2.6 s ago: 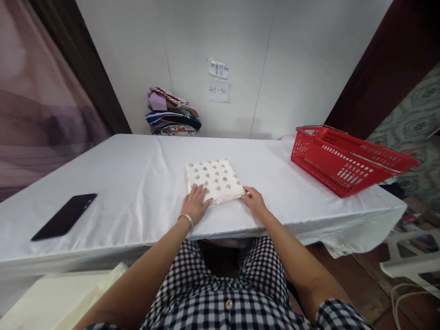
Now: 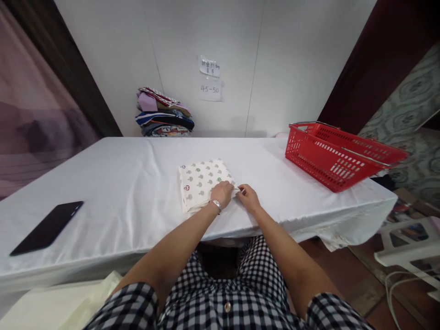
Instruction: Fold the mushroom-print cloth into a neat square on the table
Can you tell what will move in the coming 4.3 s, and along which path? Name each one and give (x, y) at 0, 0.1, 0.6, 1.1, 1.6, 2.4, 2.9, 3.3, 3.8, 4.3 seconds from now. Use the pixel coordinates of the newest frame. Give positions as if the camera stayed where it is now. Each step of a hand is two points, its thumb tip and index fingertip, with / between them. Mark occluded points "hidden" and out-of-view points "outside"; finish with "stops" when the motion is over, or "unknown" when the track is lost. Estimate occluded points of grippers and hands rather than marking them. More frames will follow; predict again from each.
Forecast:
left hand: (231, 189)/(232, 190) (230, 191)/(232, 192) (232, 196)/(232, 195) (223, 199)/(223, 199) (208, 203)/(209, 203) (208, 205)/(208, 205) (206, 191)/(202, 183) (205, 193)/(201, 185) (201, 179)/(194, 173) (201, 180)/(194, 174)
right hand: (238, 193)/(237, 190) (239, 193)/(237, 189) (239, 194)/(236, 190) (238, 194)/(236, 191) (239, 194)/(236, 191) (216, 201)/(216, 190) (214, 199)/(214, 192) (213, 179)/(217, 171) (213, 179)/(217, 172) (209, 172)/(213, 165)

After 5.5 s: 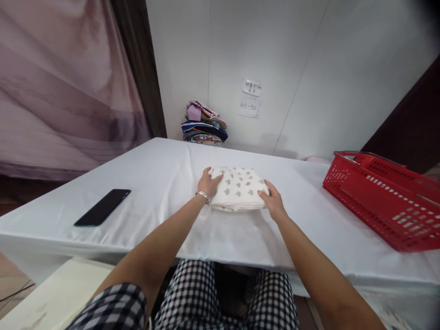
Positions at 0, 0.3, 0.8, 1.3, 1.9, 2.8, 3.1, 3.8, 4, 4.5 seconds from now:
left hand: (222, 176)/(211, 169) (223, 179)/(210, 176) (224, 193)/(214, 185) (220, 194)/(216, 184) (234, 202)/(235, 200) (235, 201)/(235, 202) stops
right hand: (259, 191)/(265, 181) (257, 188)/(260, 182) (258, 190)/(262, 185) (258, 198)/(258, 190) (249, 202)/(245, 201) (247, 205)/(244, 202) (247, 204)/(244, 202) (248, 204)/(245, 204) (248, 205)/(245, 203) (246, 207)/(243, 201)

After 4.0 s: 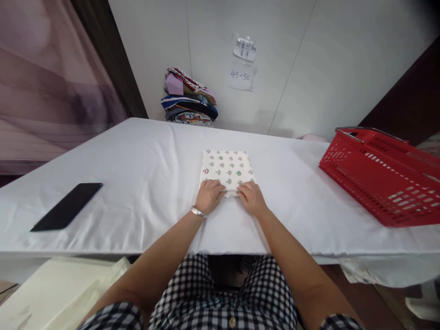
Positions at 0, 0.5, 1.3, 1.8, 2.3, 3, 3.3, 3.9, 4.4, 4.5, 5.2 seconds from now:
white mushroom-print cloth: (226, 171) (226, 171) (227, 171) (227, 171) (226, 172) (227, 173) (226, 172) (226, 172) (226, 174) (227, 175) (237, 181)
left hand: (225, 191)/(225, 189) (225, 189)/(223, 190) (223, 190)/(226, 188) (226, 195)/(227, 190) (226, 193)/(226, 190) (227, 197)/(226, 194) (227, 196)/(225, 193) (226, 196)/(224, 196) (214, 197)/(213, 196) (205, 192)/(203, 196) (231, 208)/(229, 207)
right hand: (240, 192)/(236, 190) (238, 194)/(235, 189) (239, 193)/(235, 191) (238, 194)/(235, 191) (239, 192)/(236, 191) (238, 196)/(235, 194) (236, 198)/(235, 194) (235, 197)/(231, 192) (236, 197)/(231, 195) (236, 197)/(231, 195) (269, 191)/(260, 188)

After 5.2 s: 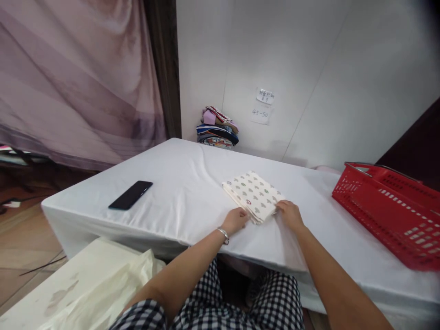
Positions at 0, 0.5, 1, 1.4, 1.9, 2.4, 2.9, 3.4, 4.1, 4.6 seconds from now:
left hand: (247, 217)/(245, 216) (223, 190)/(219, 182) (224, 185)/(225, 182) (217, 200)/(217, 199) (243, 196)/(241, 187) (243, 189)/(240, 182) (245, 191)/(241, 183) (274, 223)/(277, 211) (272, 226)/(277, 215) (271, 227)/(275, 213)
right hand: (282, 208)/(274, 205) (250, 221)/(248, 209) (254, 219)/(249, 208) (268, 225)/(258, 215) (248, 199)/(250, 192) (247, 199)/(251, 193) (253, 191)/(261, 186) (276, 186)/(275, 191) (272, 185)/(273, 187) (275, 190)/(275, 192)

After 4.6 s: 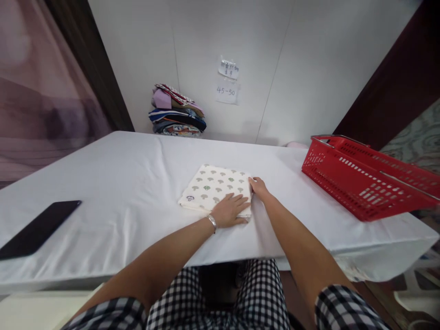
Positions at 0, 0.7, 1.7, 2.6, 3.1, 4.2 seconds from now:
white mushroom-print cloth: (218, 191) (218, 190) (219, 192) (225, 196) stops
left hand: (247, 222)/(251, 205) (233, 213)/(239, 208) (202, 220)/(204, 209) (207, 180)/(203, 181) (211, 174)/(204, 178) (202, 181)/(191, 178)
right hand: (249, 178)/(250, 179) (248, 205)/(247, 198) (252, 208)/(243, 205) (224, 213)/(220, 205) stops

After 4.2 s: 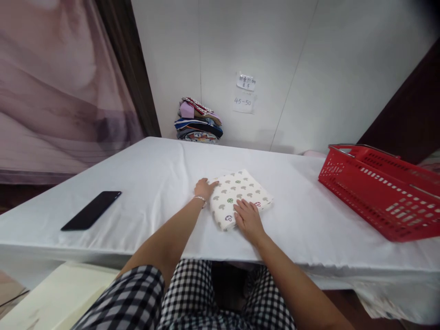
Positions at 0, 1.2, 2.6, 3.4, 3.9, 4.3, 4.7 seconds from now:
white mushroom-print cloth: (237, 197) (230, 195) (230, 194) (229, 195) (227, 192) stops
left hand: (217, 182)/(208, 180) (215, 200)/(210, 188) (214, 219)/(208, 206) (218, 214)/(213, 204) (224, 213)/(222, 200) (223, 212)/(222, 200) (222, 205)/(224, 200)
right hand: (236, 214)/(232, 207) (243, 210)/(239, 204) (256, 206)/(252, 199) (256, 206)/(251, 200) (241, 196)/(237, 194) (216, 186)/(218, 178) unknown

